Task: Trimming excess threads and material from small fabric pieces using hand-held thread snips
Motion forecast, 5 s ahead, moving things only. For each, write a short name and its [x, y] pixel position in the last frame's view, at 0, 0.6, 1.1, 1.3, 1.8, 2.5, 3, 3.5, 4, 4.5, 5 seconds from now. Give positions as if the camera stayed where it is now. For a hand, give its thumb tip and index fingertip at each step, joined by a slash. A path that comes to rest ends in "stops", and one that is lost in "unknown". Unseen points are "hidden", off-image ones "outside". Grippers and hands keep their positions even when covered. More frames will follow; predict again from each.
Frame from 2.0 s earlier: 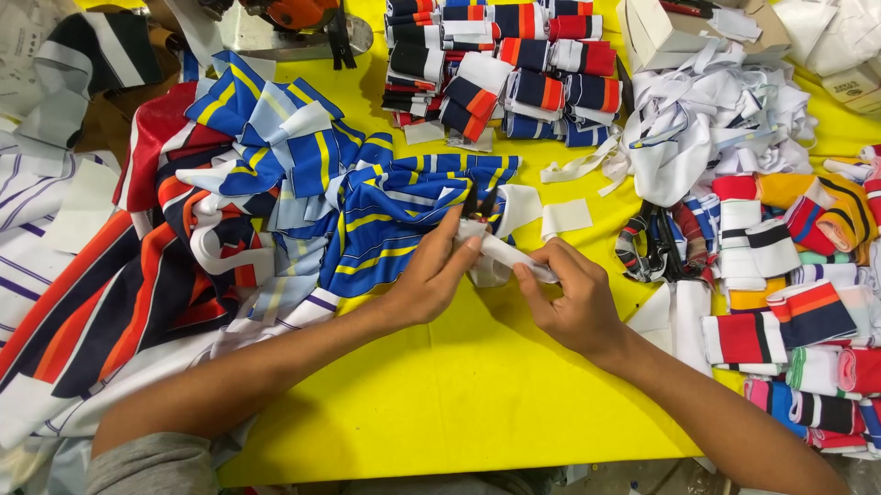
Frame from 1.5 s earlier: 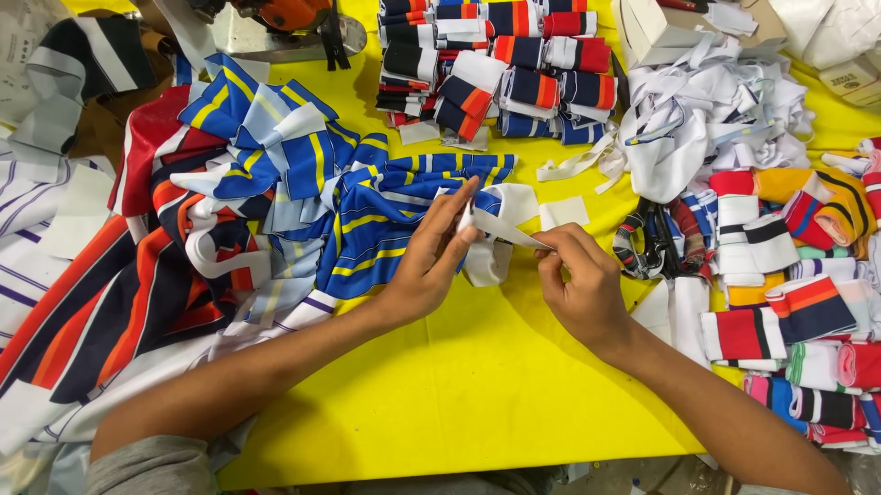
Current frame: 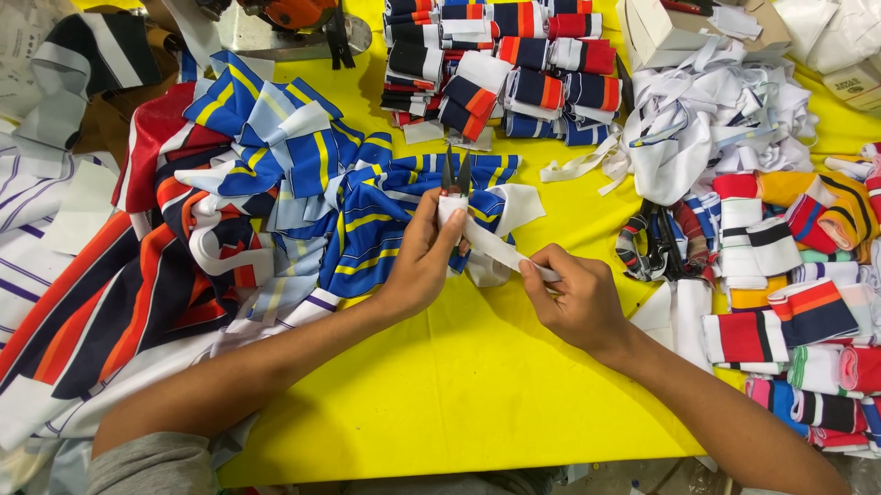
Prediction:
black-bladed thread snips: [453, 203] [456, 204] [471, 217] [463, 214] [463, 210] [463, 211] [457, 211] [463, 202] [465, 199] [442, 191] [441, 188]
left hand: [460, 217]/[462, 195] [463, 216]/[473, 180] [482, 237]/[484, 207] [479, 229]/[481, 206] [472, 227]/[476, 199] [458, 224]/[470, 183] [483, 227]/[481, 204] [444, 219]/[459, 192] [480, 227]/[469, 185] [471, 213]/[465, 191] [463, 209]/[459, 188]
right hand: [527, 261]/[530, 279] [530, 262]/[530, 279] [525, 259]/[522, 273] [534, 257]/[519, 253] [551, 258]/[530, 270] [551, 260]/[535, 263] [526, 279]/[535, 283] [533, 292]/[525, 300] [549, 260]/[529, 282] [534, 247]/[530, 279] [518, 260]/[529, 259]

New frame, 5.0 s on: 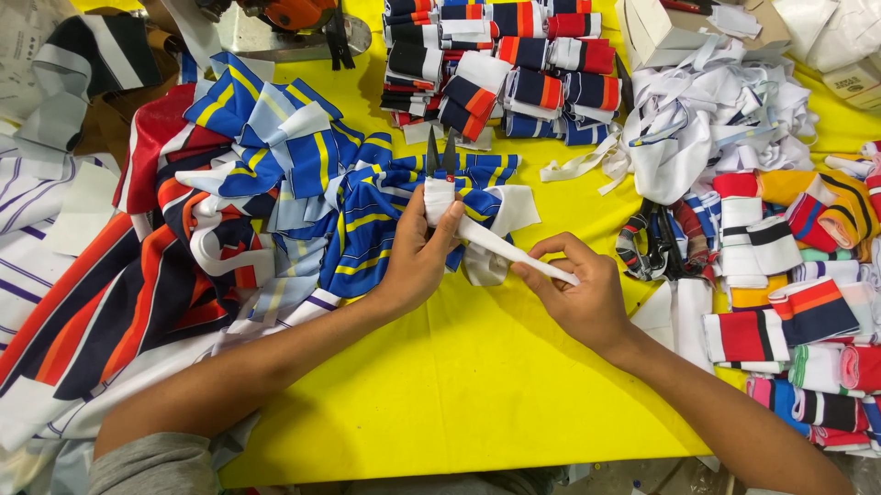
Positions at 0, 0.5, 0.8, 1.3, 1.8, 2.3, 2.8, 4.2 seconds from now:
black-bladed thread snips: [440, 188] [443, 189] [440, 190] [442, 190] [435, 181] [445, 187] [466, 200] [482, 228]
white fabric strip: [487, 239] [491, 237] [487, 243] [485, 238] [491, 230] [488, 249] [493, 253] [502, 275]
left hand: [463, 209]/[459, 188] [464, 212]/[458, 190] [462, 210]/[456, 190] [465, 211]/[461, 192] [443, 203]/[447, 179] [461, 211]/[461, 175] [460, 216]/[472, 178] [491, 248]/[486, 223]
right hand: [518, 259]/[529, 259] [562, 232]/[541, 260] [514, 261]/[512, 250] [534, 244]/[538, 255] [524, 254]/[526, 241] [515, 276]/[519, 283] [524, 276]/[532, 296] [521, 298]/[532, 309]

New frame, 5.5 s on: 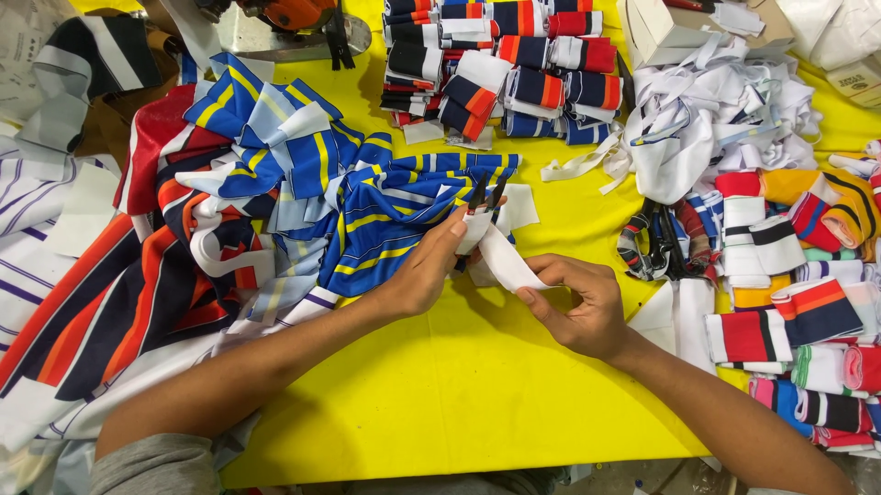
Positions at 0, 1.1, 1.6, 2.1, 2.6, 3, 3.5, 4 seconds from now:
black-bladed thread snips: [478, 221] [486, 222] [488, 232] [489, 235] [499, 246] [500, 241] [502, 252] [496, 243]
left hand: [473, 225]/[495, 204] [468, 225]/[502, 214] [496, 254]/[493, 230] [497, 256]/[501, 224] [477, 242]/[516, 218] [490, 250]/[497, 245] [492, 264]/[519, 238] [485, 256]/[512, 233]
right hand: [520, 285]/[530, 298] [526, 284]/[523, 289] [528, 284]/[528, 294] [565, 259]/[548, 274] [534, 282]/[513, 272] [528, 270]/[514, 264] [512, 274]/[510, 270] [510, 281]/[502, 243]

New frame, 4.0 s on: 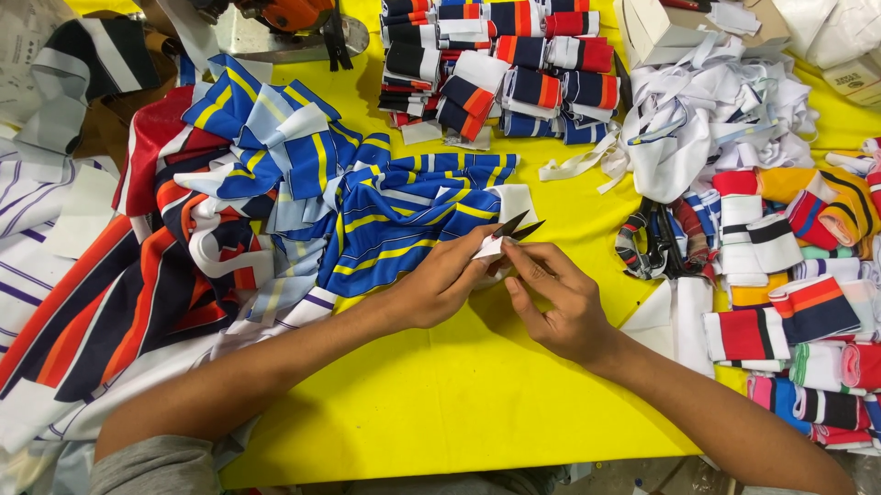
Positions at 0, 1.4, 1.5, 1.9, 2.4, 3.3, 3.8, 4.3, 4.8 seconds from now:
black-bladed thread snips: [496, 241] [501, 244] [496, 240] [495, 242] [491, 223] [503, 232] [509, 232] [514, 237] [510, 242]
left hand: [486, 254]/[512, 231] [478, 242]/[490, 238] [474, 241]/[488, 238] [493, 257]/[495, 237] [465, 238]/[486, 213] [476, 254]/[504, 220] [478, 249]/[508, 217] [490, 258]/[513, 231] [494, 263]/[510, 245]
right hand: [511, 279]/[502, 241] [514, 270]/[518, 267] [513, 271]/[520, 266] [515, 261]/[515, 262] [522, 259]/[533, 266] [526, 261]/[520, 246] [526, 258]/[526, 249] [525, 243]/[537, 241] [517, 249]/[523, 242]

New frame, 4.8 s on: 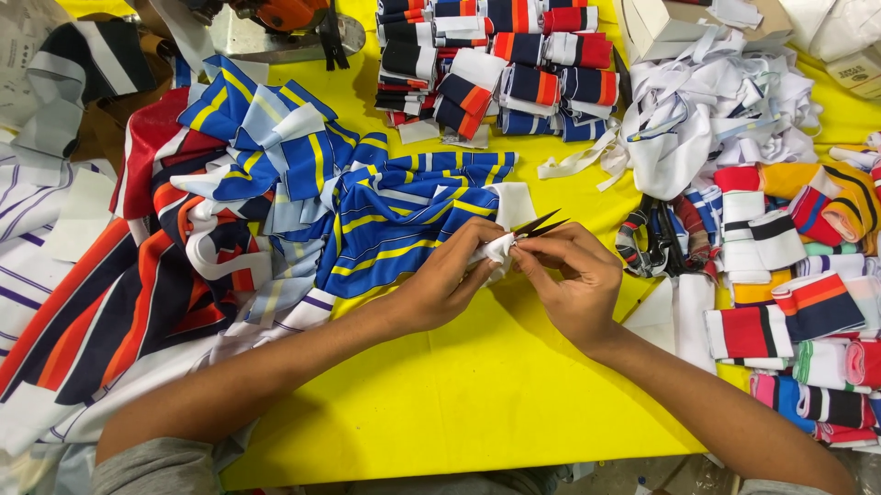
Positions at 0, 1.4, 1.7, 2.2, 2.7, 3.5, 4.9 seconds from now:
black-bladed thread snips: [509, 241] [501, 236] [500, 242] [492, 242] [500, 247] [496, 234] [506, 222]
white fabric strip: [497, 249] [492, 243] [492, 251] [488, 251] [492, 258] [489, 247] [498, 231]
left hand: [493, 262]/[508, 244] [486, 253]/[493, 247] [491, 265]/[495, 253] [484, 255]/[500, 232] [494, 266]/[509, 234] [488, 263]/[502, 224] [489, 247]/[496, 237]
right hand: [516, 248]/[522, 241] [499, 255]/[498, 246] [501, 261]/[501, 258] [518, 255]/[514, 251] [511, 253]/[523, 243] [504, 251]/[500, 239] [518, 237]/[510, 241]

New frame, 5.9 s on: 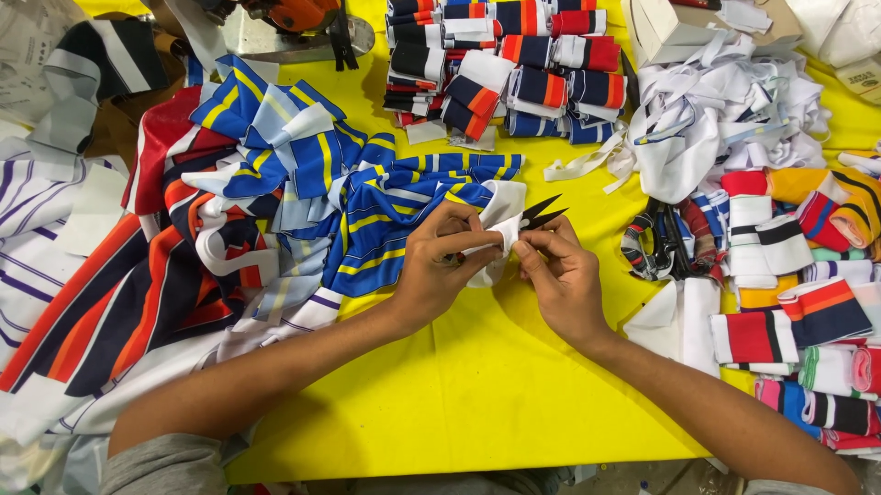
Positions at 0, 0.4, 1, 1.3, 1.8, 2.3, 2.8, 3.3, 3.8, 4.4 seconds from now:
black-bladed thread snips: [515, 228] [515, 228] [517, 230] [511, 228] [509, 224] [519, 225] [567, 192] [562, 198] [552, 216] [525, 238]
white fabric strip: [505, 234] [507, 233] [506, 237] [499, 235] [498, 227] [503, 231] [534, 205] [529, 213] [528, 233] [510, 252]
left hand: [493, 248]/[501, 233] [496, 250]/[505, 232] [496, 253]/[502, 236] [494, 245]/[498, 233] [490, 242]/[491, 231] [494, 249]/[496, 245] [478, 227]/[476, 227] [474, 231]/[469, 226] [503, 262]/[496, 223] [512, 274]/[508, 232]
right hand: [521, 244]/[512, 247] [522, 247]/[512, 237] [519, 252]/[512, 239] [516, 259]/[505, 238] [531, 248]/[523, 244] [545, 231]/[539, 236] [600, 188]/[600, 196] [589, 193]/[584, 191] [581, 211]/[582, 217] [554, 228]/[556, 239]

